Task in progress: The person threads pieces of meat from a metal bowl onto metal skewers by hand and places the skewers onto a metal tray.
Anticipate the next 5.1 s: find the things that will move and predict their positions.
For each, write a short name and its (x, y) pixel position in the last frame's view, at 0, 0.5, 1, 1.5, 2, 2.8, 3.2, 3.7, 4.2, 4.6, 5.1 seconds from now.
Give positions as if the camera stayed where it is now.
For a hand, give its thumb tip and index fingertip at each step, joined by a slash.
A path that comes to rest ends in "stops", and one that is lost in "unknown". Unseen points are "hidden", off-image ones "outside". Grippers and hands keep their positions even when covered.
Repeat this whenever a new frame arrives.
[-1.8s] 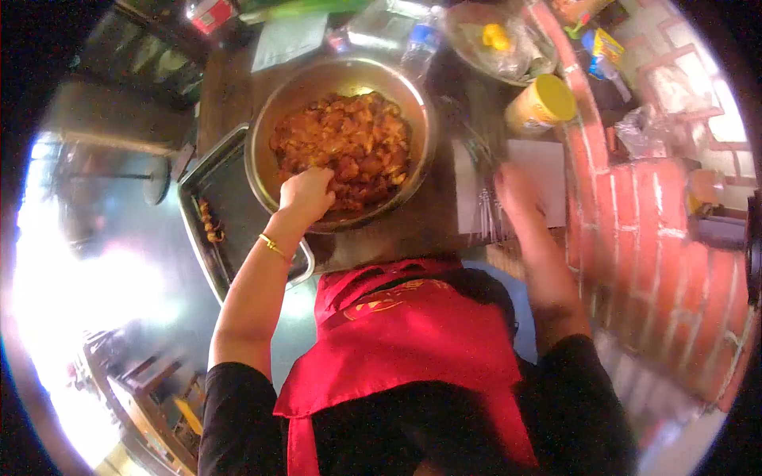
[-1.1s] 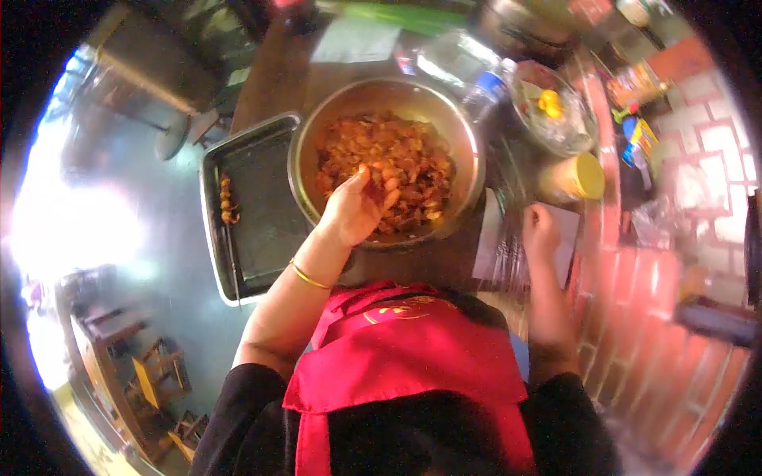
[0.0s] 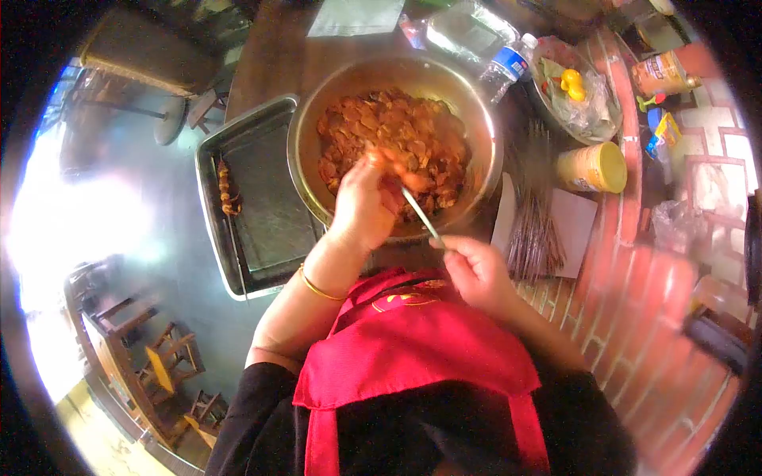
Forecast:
metal skewer: (433, 233) (501, 217) (495, 216) (490, 224) (448, 230) (455, 220) (461, 211) (447, 217) (446, 227) (438, 227) (475, 197)
piece of marinated meat: (393, 176) (497, 194) (488, 192) (483, 202) (435, 218) (442, 199) (452, 193) (434, 198) (433, 208) (424, 207) (467, 177)
piece of marinated meat: hidden hidden hidden (431, 172) (382, 149) (429, 175) (443, 171) (419, 178) (417, 187) (408, 183) (459, 158)
piece of marinated meat: hidden hidden hidden hidden hidden hidden hidden (364, 124) (377, 136) (384, 152) (453, 136)
left hand: (372, 152)/(390, 154) (449, 196)/(447, 181) (441, 204)/(448, 195) (432, 175)/(439, 180) (367, 138)/(380, 136) (422, 162)/(431, 163) (347, 129)/(339, 123) (353, 115)/(359, 108) (361, 116)/(374, 113) (365, 122)/(379, 122) (406, 163)/(417, 150)
right hand: (449, 254)/(437, 243) (510, 240)/(500, 230) (505, 243)/(495, 231) (502, 254)/(490, 240) (470, 262)/(458, 251) (469, 244)/(454, 233) (478, 244)/(467, 232) (471, 249)/(458, 236) (467, 260)/(454, 247) (456, 256)/(444, 244) (487, 223)/(476, 210)

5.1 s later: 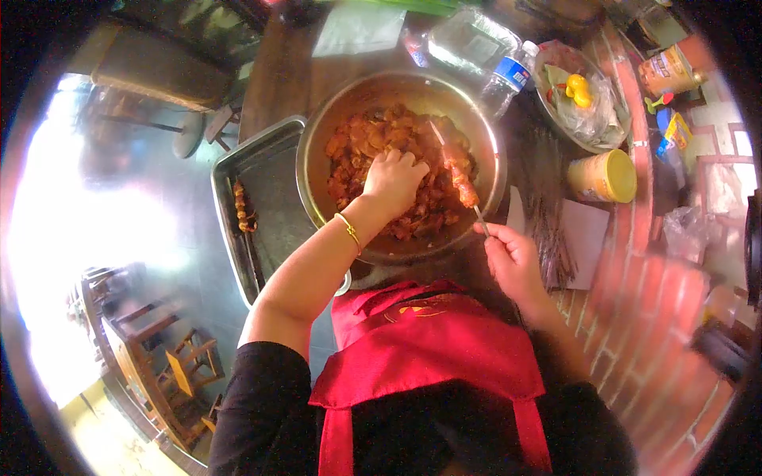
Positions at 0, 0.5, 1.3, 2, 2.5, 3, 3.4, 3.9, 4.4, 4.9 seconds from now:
metal skewer: (479, 214) (460, 231) (449, 226) (287, 213) (260, 239) (259, 233) stops
metal skewer: hidden hidden hidden hidden hidden hidden (555, 220) (560, 218) (500, 257) (495, 257)
piece of marinated meat: (468, 196) (446, 216) (430, 213) (226, 217) hidden hidden hidden hidden hidden hidden
piece of marinated meat: (460, 177) (432, 198) hidden hidden hidden hidden hidden hidden hidden hidden
piece of marinated meat: (452, 156) (420, 175) hidden hidden hidden hidden hidden hidden hidden hidden
left hand: (411, 182)/(422, 169) (372, 138)/(389, 133) (387, 151)/(405, 148) (321, 198)/(369, 186) (321, 211)/(369, 206) (347, 192)/(390, 184) (360, 196)/(381, 191) (437, 203)/(433, 189) (411, 181)/(428, 176) (422, 210)/(420, 201)
right hand: (488, 241)/(477, 229) (476, 260)/(464, 248) (457, 250)/(446, 237) (250, 254)/(246, 248) (231, 258)/(244, 245) (562, 241)/(564, 236) (561, 224)/(563, 222) (565, 220)/(568, 219) (505, 293)/(499, 275) (497, 293)/(495, 272)

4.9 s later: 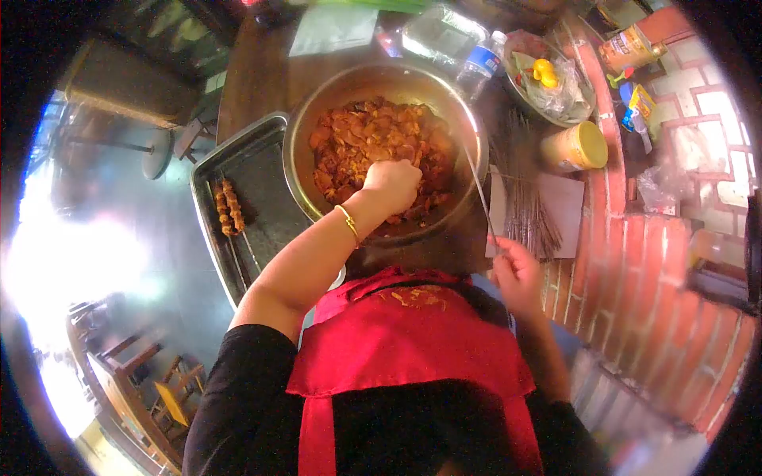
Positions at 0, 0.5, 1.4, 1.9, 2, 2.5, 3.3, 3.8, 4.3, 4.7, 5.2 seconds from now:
metal skewer: (491, 224) (494, 216) (461, 240) (459, 233) (459, 225) (472, 193) (492, 209) (438, 229) (443, 241) (444, 218) (467, 190)
piece of marinated meat: hidden hidden (397, 151) (411, 160) (436, 185) (457, 164) (434, 184) (416, 200) (419, 210) (431, 198) (453, 168)
piece of marinated meat: hidden hidden hidden hidden hidden hidden hidden (347, 134) (367, 143) (420, 177) (445, 148)
left hand: (410, 192)/(406, 185) (427, 168)/(429, 158) (379, 135)/(397, 136) (403, 143)/(421, 151) (425, 161)/(441, 173) (366, 123)/(361, 120) (441, 140)/(433, 123) (330, 126)/(357, 126) (346, 125)/(362, 129) (411, 164)/(426, 168) (376, 116)/(361, 111)
right hand: (498, 258)/(492, 239) (504, 252)/(496, 234) (484, 276)/(472, 263) (482, 269)/(470, 256) (478, 260)/(466, 248) (487, 222)/(474, 211) (482, 245)/(479, 218) (464, 266)/(449, 252) (468, 275)/(457, 261) (463, 249)/(451, 239) (480, 216)/(468, 207)

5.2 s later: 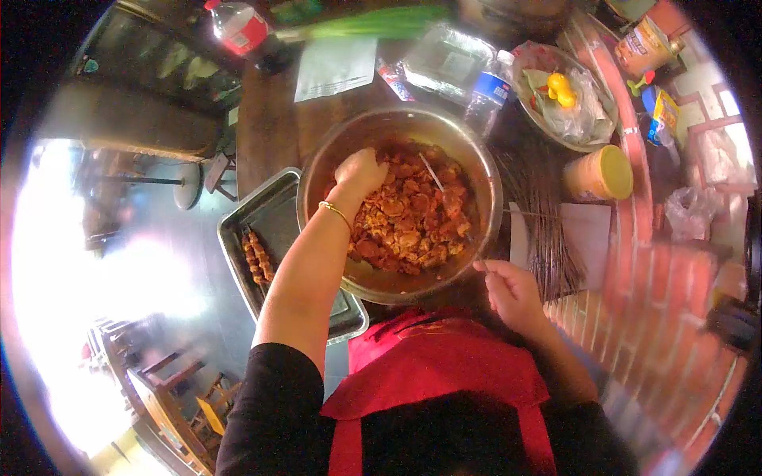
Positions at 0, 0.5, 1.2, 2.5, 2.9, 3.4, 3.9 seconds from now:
metal skewer: (476, 250) (444, 272) (480, 262) (495, 279) (488, 287) (459, 298) (458, 296)
piece of marinated meat: (462, 227) (426, 258) (468, 247) (487, 266) (479, 275) (446, 292) (446, 291)
piece of marinated meat: (452, 206) (412, 241) (460, 229) (481, 251) (472, 260) (434, 279) (435, 276)
piece of marinated meat: hidden (358, 182) (449, 206) (472, 229) (463, 239) (419, 260) (420, 260)
piece of marinated meat: hidden hidden hidden hidden (424, 236) (372, 202) (378, 213)
left hand: (386, 164)/(372, 159) (341, 171)/(358, 170) (410, 175)/(413, 169) (427, 274)/(424, 261) (415, 226)/(430, 222) (355, 191)/(369, 187) (357, 194)/(373, 190)
right hand: (490, 277)/(478, 267) (465, 308)/(453, 296) (491, 293)/(478, 283) (503, 310)/(493, 297) (499, 321)/(488, 307) (476, 334)/(465, 320) (475, 330)/(465, 318)

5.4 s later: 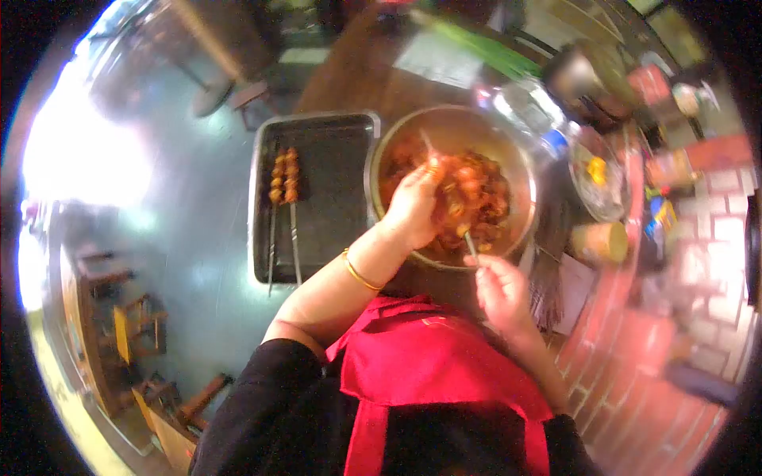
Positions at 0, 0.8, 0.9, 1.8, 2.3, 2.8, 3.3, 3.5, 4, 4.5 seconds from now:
metal skewer: (470, 242) (302, 211) stops
metal skewer: hidden hidden hidden (560, 281) (523, 288) (502, 281) (538, 297) (539, 297) (504, 278) (493, 281)
piece of marinated meat: hidden hidden hidden hidden (485, 208) (465, 184) hidden hidden hidden hidden
left hand: (435, 158)/(455, 161) (418, 191)/(443, 194) (432, 192)/(450, 197) (494, 230)/(497, 219) (489, 206)/(488, 207) (472, 192)/(471, 185) (489, 216)/(492, 210) (487, 215)/(493, 208) (466, 184)/(471, 177) (465, 184)/(472, 176)
right hand: (480, 271)/(468, 261) (424, 246)/(422, 232) (508, 244)/(506, 239) (559, 294)/(559, 293) (527, 319)/(520, 313) (510, 320)/(504, 305) (534, 320)/(531, 305) (533, 322)/(532, 308) (512, 315)/(505, 300) (502, 315)/(498, 301)

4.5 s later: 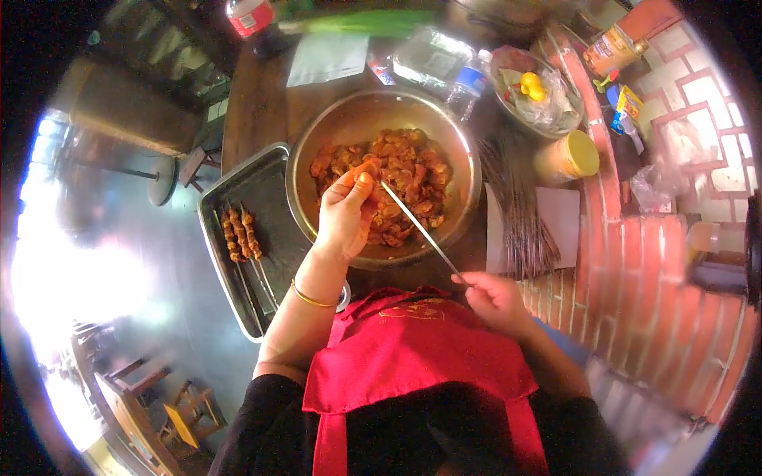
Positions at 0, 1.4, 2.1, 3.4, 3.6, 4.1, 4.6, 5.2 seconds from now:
metal skewer: (445, 258) (447, 226) (455, 231) (436, 256) (443, 251) (470, 243) (449, 242) (440, 258)
piece of marinated meat: (369, 171) (433, 205) (438, 205) (421, 237) (428, 231) (462, 230) (442, 233) (430, 247)
piece of marinated meat: hidden hidden hidden (379, 188) (414, 209) (453, 210) (430, 214) (416, 232)
left hand: (369, 177)/(376, 165) (354, 158)/(350, 157) (385, 217)/(391, 201) (366, 174)/(380, 176) (406, 195)/(424, 201) (355, 181)/(356, 164) (358, 164)/(367, 157) (346, 158)/(362, 163)
right hand: (469, 290)/(459, 276) (466, 263)/(454, 249) (472, 263)/(460, 250) (464, 288)/(453, 275) (465, 286)/(453, 273) (481, 269)/(471, 257) (471, 273)/(460, 260) (460, 284)/(449, 269)

